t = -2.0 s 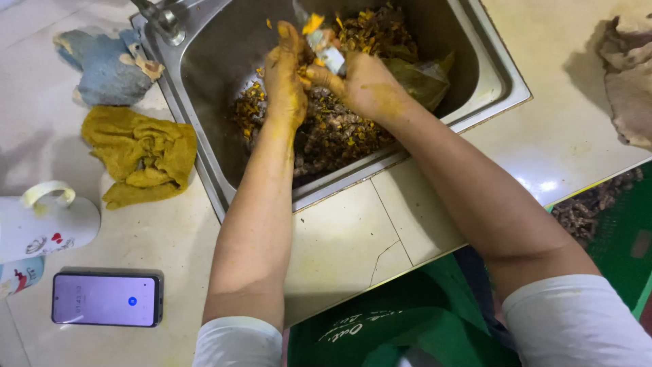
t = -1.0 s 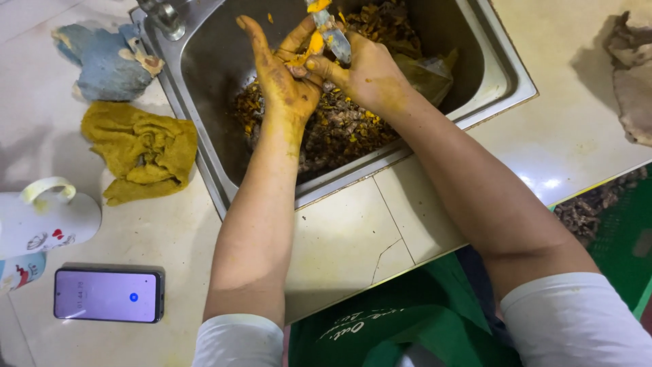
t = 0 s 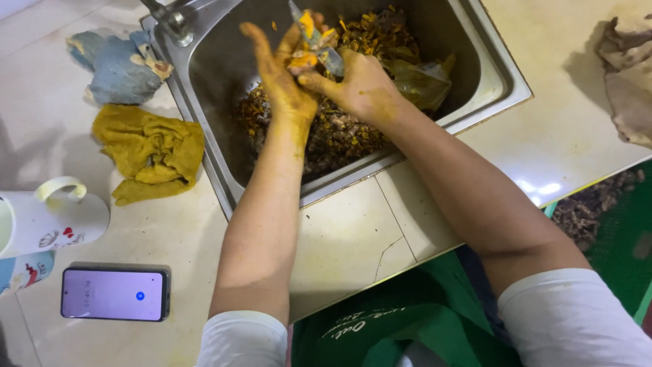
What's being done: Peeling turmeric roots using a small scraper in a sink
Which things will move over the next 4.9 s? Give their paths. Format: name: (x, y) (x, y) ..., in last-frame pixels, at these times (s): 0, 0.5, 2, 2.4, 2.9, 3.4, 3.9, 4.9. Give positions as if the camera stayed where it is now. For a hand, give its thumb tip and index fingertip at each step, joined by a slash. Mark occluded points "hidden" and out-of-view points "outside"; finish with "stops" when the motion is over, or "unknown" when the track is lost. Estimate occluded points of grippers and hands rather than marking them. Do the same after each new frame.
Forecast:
small metal knife: (326, 55) (310, 72) (313, 57) (305, 73) (342, 44) (330, 42) (319, 46) (317, 66)
turmeric root: (308, 59) (305, 46) (310, 47) (308, 56) (322, 47) (309, 58) stops
left hand: (245, 32)/(311, 17) (239, 35)/(302, 17) (259, 40)/(251, 23) (244, 41)/(312, 25) (300, 30)/(298, 17) (243, 34)/(316, 31) (241, 32)/(321, 33) (241, 37)/(323, 42)
right hand: (300, 77)/(328, 77) (302, 83)/(319, 104) (315, 56)/(313, 86) (306, 77)/(314, 98) (317, 65)/(327, 68) (331, 43)/(353, 73) (323, 52)/(344, 90) (304, 77)/(335, 94)

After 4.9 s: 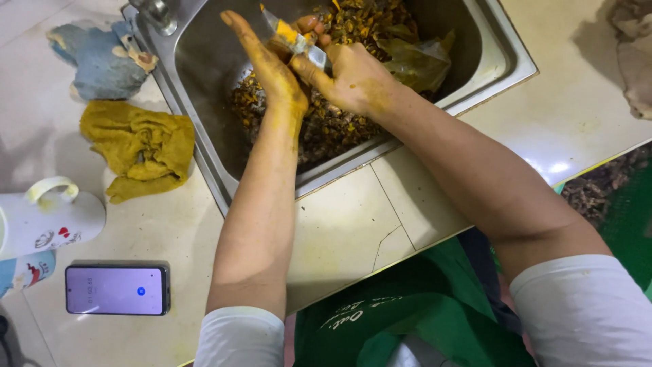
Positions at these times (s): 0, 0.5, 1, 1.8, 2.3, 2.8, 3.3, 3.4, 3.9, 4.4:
small metal knife: (308, 51) (310, 27) (312, 23) (298, 67) (304, 46) (301, 50) (290, 60) (292, 65) (325, 14) (311, 26)
turmeric root: (297, 47) (300, 53) (303, 52) (306, 51) (297, 50) (292, 34) (290, 41) (290, 44) (278, 41) (286, 40)
left hand: (224, 23)/(312, 25) (239, 14)/(312, 5) (243, 15)/(313, 7) (229, 35)/(313, 22) (215, 26)/(296, 14) (208, 24)/(284, 13) (205, 30)/(268, 11) (208, 29)/(279, 21) (226, 16)/(289, 14) (225, 6)/(305, 2)
right hand: (294, 63)/(328, 80) (305, 33)/(315, 64) (310, 29)/(331, 60) (294, 73)/(324, 95) (284, 62)/(313, 51) (290, 60)/(305, 57) (296, 71)/(315, 91) (295, 77)/(318, 92) (318, 33)/(342, 39) (309, 33)/(325, 55)

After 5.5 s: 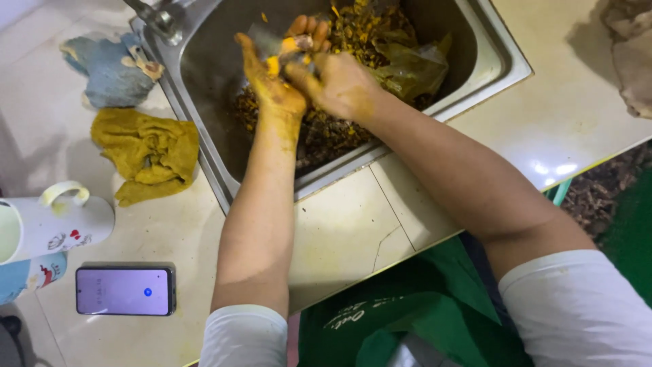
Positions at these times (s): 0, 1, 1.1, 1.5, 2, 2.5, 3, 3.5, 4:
small metal knife: (291, 57) (283, 60) (282, 47) (279, 62) (285, 71) (287, 50) (283, 71) (283, 65) (285, 76)
turmeric root: (294, 45) (294, 44) (293, 42) (291, 44) (288, 52) (289, 41) (279, 42) (277, 42) (278, 52)
left hand: (238, 37)/(303, 23) (219, 26)/(309, 26) (218, 28)/(309, 27) (213, 30)/(304, 23) (217, 37)/(304, 14) (219, 37)/(300, 17) (213, 35)/(293, 18) (212, 35)/(290, 20) (218, 39)/(289, 30)
right hand: (287, 68)/(315, 84) (287, 70)/(313, 83) (290, 62)/(310, 81) (285, 72)/(313, 83) (288, 80)/(304, 94) (290, 62)/(312, 67) (286, 80)/(316, 96) (285, 78)/(316, 87) (282, 86)/(319, 98)

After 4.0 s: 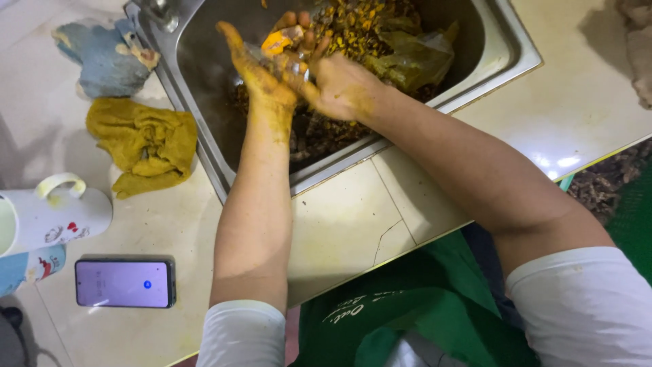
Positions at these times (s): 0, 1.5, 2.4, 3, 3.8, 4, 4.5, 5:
small metal knife: (287, 65) (281, 63) (287, 56) (285, 65) (315, 13) (297, 29) (289, 36) (304, 20)
turmeric root: (280, 41) (276, 42) (276, 33) (287, 37) (294, 36) (290, 23) (277, 15) (286, 22)
left hand: (218, 27)/(291, 17) (201, 27)/(296, 6) (205, 20)/(285, 1) (211, 17)/(291, 3) (287, 37)/outside (288, 51)/outside (278, 51)/outside (290, 53)/outside
right hand: (284, 76)/(322, 89) (287, 75)/(322, 94) (291, 68)/(322, 77) (291, 76)/(309, 83) (312, 32)/(328, 40) (310, 36)/(325, 48) (305, 47)/(318, 56) (311, 28)/(323, 49)

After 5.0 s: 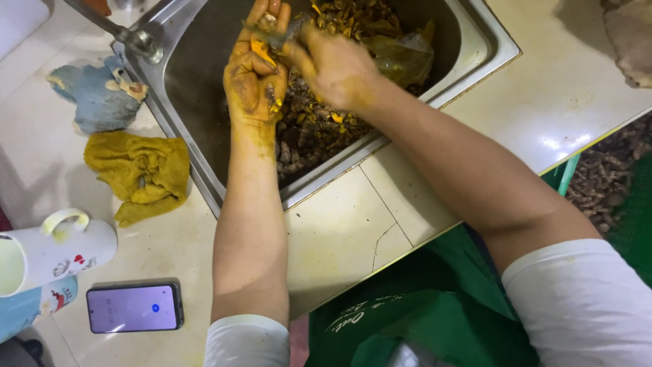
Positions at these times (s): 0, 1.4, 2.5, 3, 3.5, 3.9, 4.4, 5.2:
small metal knife: (279, 39) (281, 36) (280, 65) (285, 46) (278, 50) (289, 15) (291, 33) (281, 61)
turmeric root: (262, 43) (268, 49) (257, 45) (266, 44) (266, 43) (287, 53) (277, 50) (250, 39)
left hand: (270, 71)/(265, 3) (265, 48)/(269, 12) (244, 39)/(260, 40) (268, 46)/(283, 30) (265, 43)/(278, 38) (289, 45)/(290, 53) (271, 34)/(280, 40) (250, 39)/(259, 30)
right hand: (286, 46)/(301, 63) (282, 44)/(302, 43) (283, 70)/(314, 64) (288, 55)/(313, 45) (285, 57)/(311, 56) (292, 28)/(316, 30) (294, 39)/(320, 46) (288, 66)/(314, 68)

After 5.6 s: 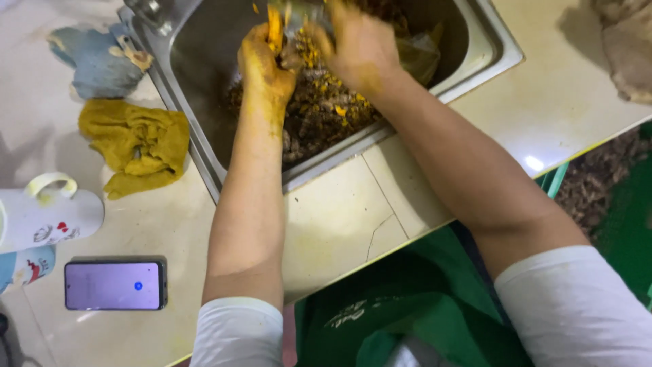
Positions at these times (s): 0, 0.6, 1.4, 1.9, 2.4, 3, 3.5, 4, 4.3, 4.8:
small metal knife: (306, 13) (311, 11) (291, 36) (295, 27) (296, 19) (297, 9) (288, 21) (291, 22) (282, 33) outside
turmeric root: (274, 28) (278, 24) (272, 20) (281, 30) (293, 32) (292, 35) (279, 34) (267, 30) (274, 25) (287, 32)
left hand: (274, 35)/(267, 36) (260, 3)/(284, 16) (260, 1)/outside (271, 8)/(289, 2) (279, 6)/(313, 17) (290, 12)/(305, 11) (270, 14)/(276, 33) outside/(281, 18) (257, 5)/(282, 10) (278, 13)/(301, 10)
right hand: (309, 25)/(331, 11) (315, 22)/(331, 33) (302, 42)/(324, 47) (309, 33)/(333, 46) outside/(335, 19) (311, 18)/(317, 21) (301, 30)/(325, 45) (303, 26)/(314, 28) (296, 41)/(316, 52) outside/(335, 7)

